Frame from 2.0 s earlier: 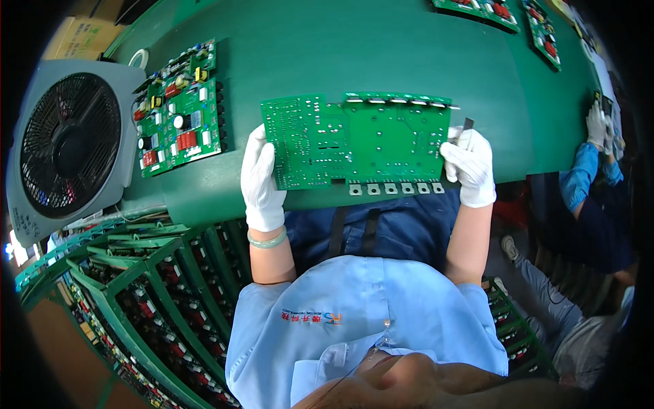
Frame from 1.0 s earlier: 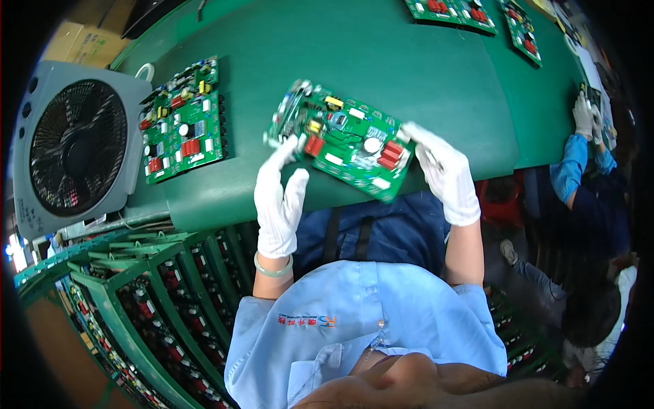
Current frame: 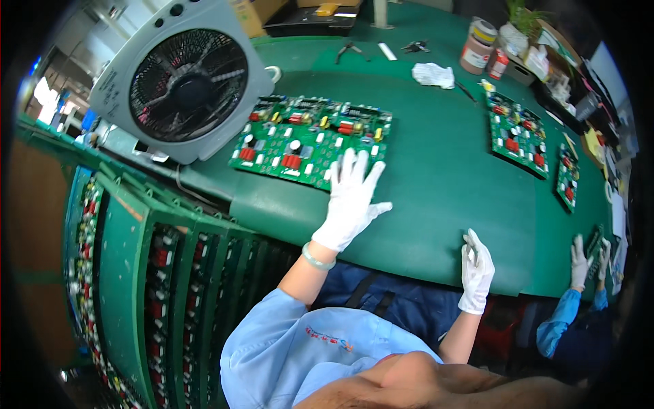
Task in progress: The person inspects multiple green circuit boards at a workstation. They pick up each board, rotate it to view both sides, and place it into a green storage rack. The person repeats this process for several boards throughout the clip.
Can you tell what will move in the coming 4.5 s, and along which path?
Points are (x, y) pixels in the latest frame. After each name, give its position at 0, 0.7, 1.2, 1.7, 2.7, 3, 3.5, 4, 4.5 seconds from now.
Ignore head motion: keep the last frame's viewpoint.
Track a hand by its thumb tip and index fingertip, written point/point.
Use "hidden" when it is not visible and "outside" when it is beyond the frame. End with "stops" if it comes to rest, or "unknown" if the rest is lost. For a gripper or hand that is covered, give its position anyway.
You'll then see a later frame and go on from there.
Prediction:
green circuit board with red capacitors: (505, 127) (496, 122) (445, 205) (429, 218) (438, 230) (439, 231) (441, 231) (443, 232) (446, 232)
small metal blade with taped handle: hidden hidden hidden (484, 201) (506, 258) stops
left hand: (386, 205)/(383, 165) (403, 249)/(409, 235) (399, 254)/(401, 242) (384, 228)/(383, 208) (387, 227)/(391, 200) (386, 228)/(386, 198) (384, 229)/(380, 195) (391, 248)/(394, 216) (391, 239)/(393, 214)
right hand: (469, 244)/(473, 232) (493, 146)/(494, 150) (435, 273)/(425, 265) (477, 206)/(472, 199) (488, 257)/(480, 254) (489, 261)/(481, 257) (489, 260)/(481, 255) (485, 264)/(477, 258) (484, 265)/(477, 258)

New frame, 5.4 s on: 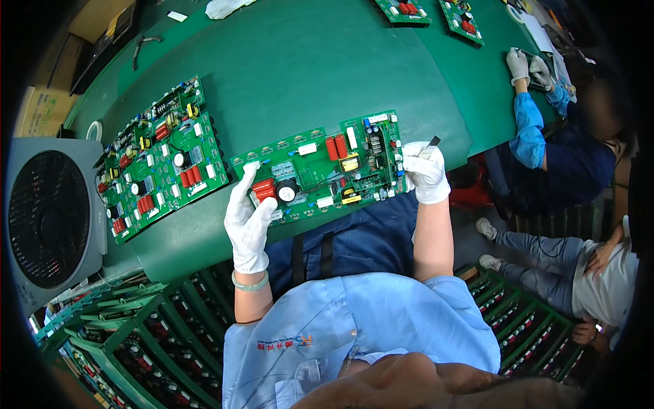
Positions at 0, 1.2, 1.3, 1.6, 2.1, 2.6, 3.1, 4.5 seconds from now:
small metal blade with taped handle: (430, 147) (430, 152) (430, 152) (431, 151) (430, 151) (430, 151) (436, 150) (439, 131)
left hand: (273, 202)/(250, 169) (268, 194)/(248, 163) (268, 194)/(248, 163) (269, 193)/(248, 163) (269, 188)/(251, 161) (268, 188)/(250, 159) (271, 192)/(249, 161) (224, 204)/(238, 160)
right hand: (406, 163)/(396, 158) (405, 167)/(398, 167) (404, 167)/(399, 168) (405, 166)/(401, 168) (404, 165)/(401, 169) (404, 166)/(401, 168) (411, 164)/(406, 162) (417, 142)/(408, 135)

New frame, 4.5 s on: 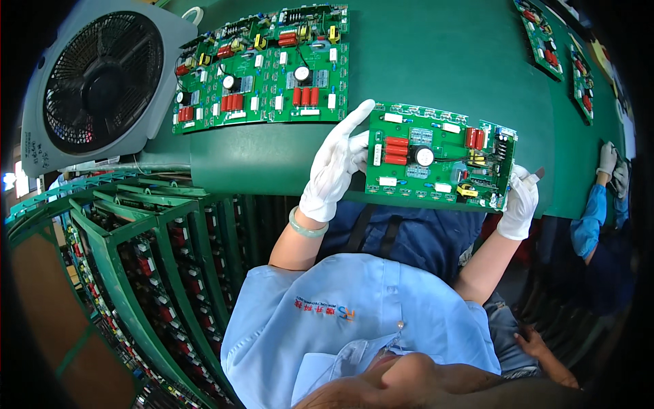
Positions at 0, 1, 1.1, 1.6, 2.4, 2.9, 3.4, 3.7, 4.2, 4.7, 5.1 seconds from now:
small metal blade with taped handle: (534, 178) (534, 175) (534, 178) (534, 183) (511, 201) hidden hidden hidden hidden hidden hidden
left hand: (344, 141)/(363, 105) (340, 147)/(354, 105) (342, 148)/(354, 106) (342, 145)/(353, 103) (406, 156)/(378, 100) (409, 157)/(398, 119) (405, 157)/(396, 129) (405, 157)/(395, 129) (406, 157)/(396, 127) (404, 157)/(395, 129) (395, 151)/(382, 111)
right hand: (513, 177)/(508, 165) (513, 171)/(507, 159) (513, 173)/(507, 161) (513, 177)/(508, 165) (504, 191)/(495, 183) (476, 148)/(465, 119) (480, 147)/(467, 123) (479, 146)/(465, 121) (474, 148)/(467, 122) (480, 138)/(468, 109) (532, 152)/(535, 135)

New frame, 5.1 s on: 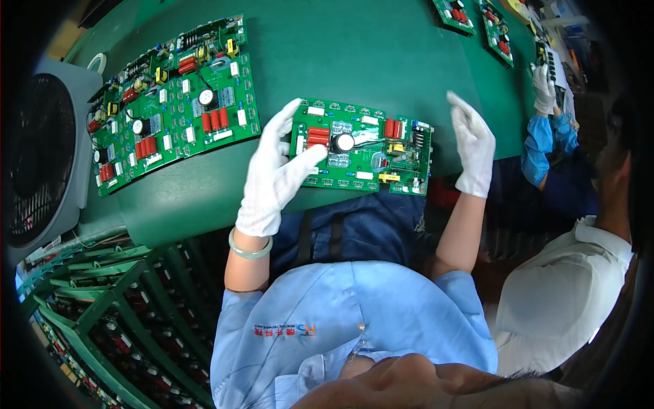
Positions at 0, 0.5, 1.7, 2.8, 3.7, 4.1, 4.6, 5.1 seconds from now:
left hand: (317, 149)/(294, 113) (285, 157)/(289, 121) (277, 163)/(283, 132) (277, 164)/(284, 133) (275, 161)/(280, 127) (275, 161)/(282, 127) (269, 161)/(280, 126) (277, 164)/(276, 128)
right hand: (457, 109)/(456, 92) (441, 139)/(438, 118) (440, 141)/(437, 118) (439, 156)/(439, 128) (429, 157)/(426, 133) stops

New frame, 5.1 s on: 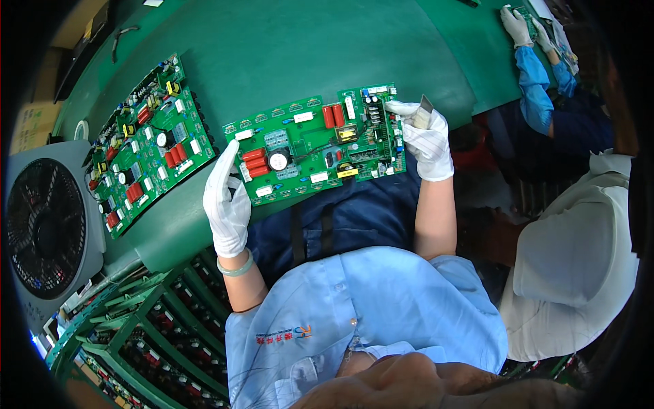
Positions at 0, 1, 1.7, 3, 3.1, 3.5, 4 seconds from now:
green circuit board with red capacitors: (317, 144) (316, 145) (340, 123) (342, 123) (341, 123) (339, 121) (321, 111)
small metal blade with taped handle: (423, 113) (422, 112) (421, 85) hidden hidden hidden (336, 199)
left hand: (246, 175)/(231, 145) (244, 176)/(233, 149) (281, 144)/(281, 112) (253, 157)/(285, 128) (257, 156)/(284, 128) (263, 169)/(283, 124) (260, 158)/(279, 123)
right hand: (400, 127)/(391, 104) (401, 122)/(391, 101) (410, 96)/(399, 90) (400, 105)/(397, 108) (400, 105)/(396, 109) (402, 102)/(401, 93) (337, 186)/(317, 165)

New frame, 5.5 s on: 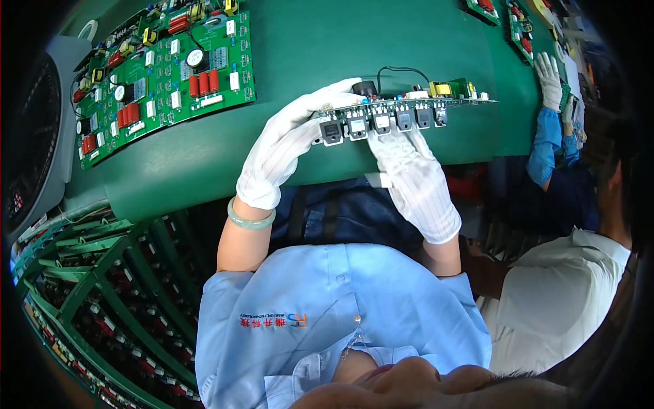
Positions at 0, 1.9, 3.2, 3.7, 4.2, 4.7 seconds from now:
green circuit board with red capacitors: (405, 105) (387, 85) (389, 82) (386, 83) (361, 84) (359, 122)
left hand: (323, 122)/(351, 99) (315, 136)/(337, 105) (316, 139)/(339, 107) (314, 137)/(335, 106) (321, 130)/(309, 93) (305, 157)/(303, 130)
right hand: (393, 176)/(380, 137) (346, 160)/(349, 141) (347, 164)/(347, 147) (348, 189)/(341, 180) (377, 175)/(397, 179) (399, 155)/(409, 128)

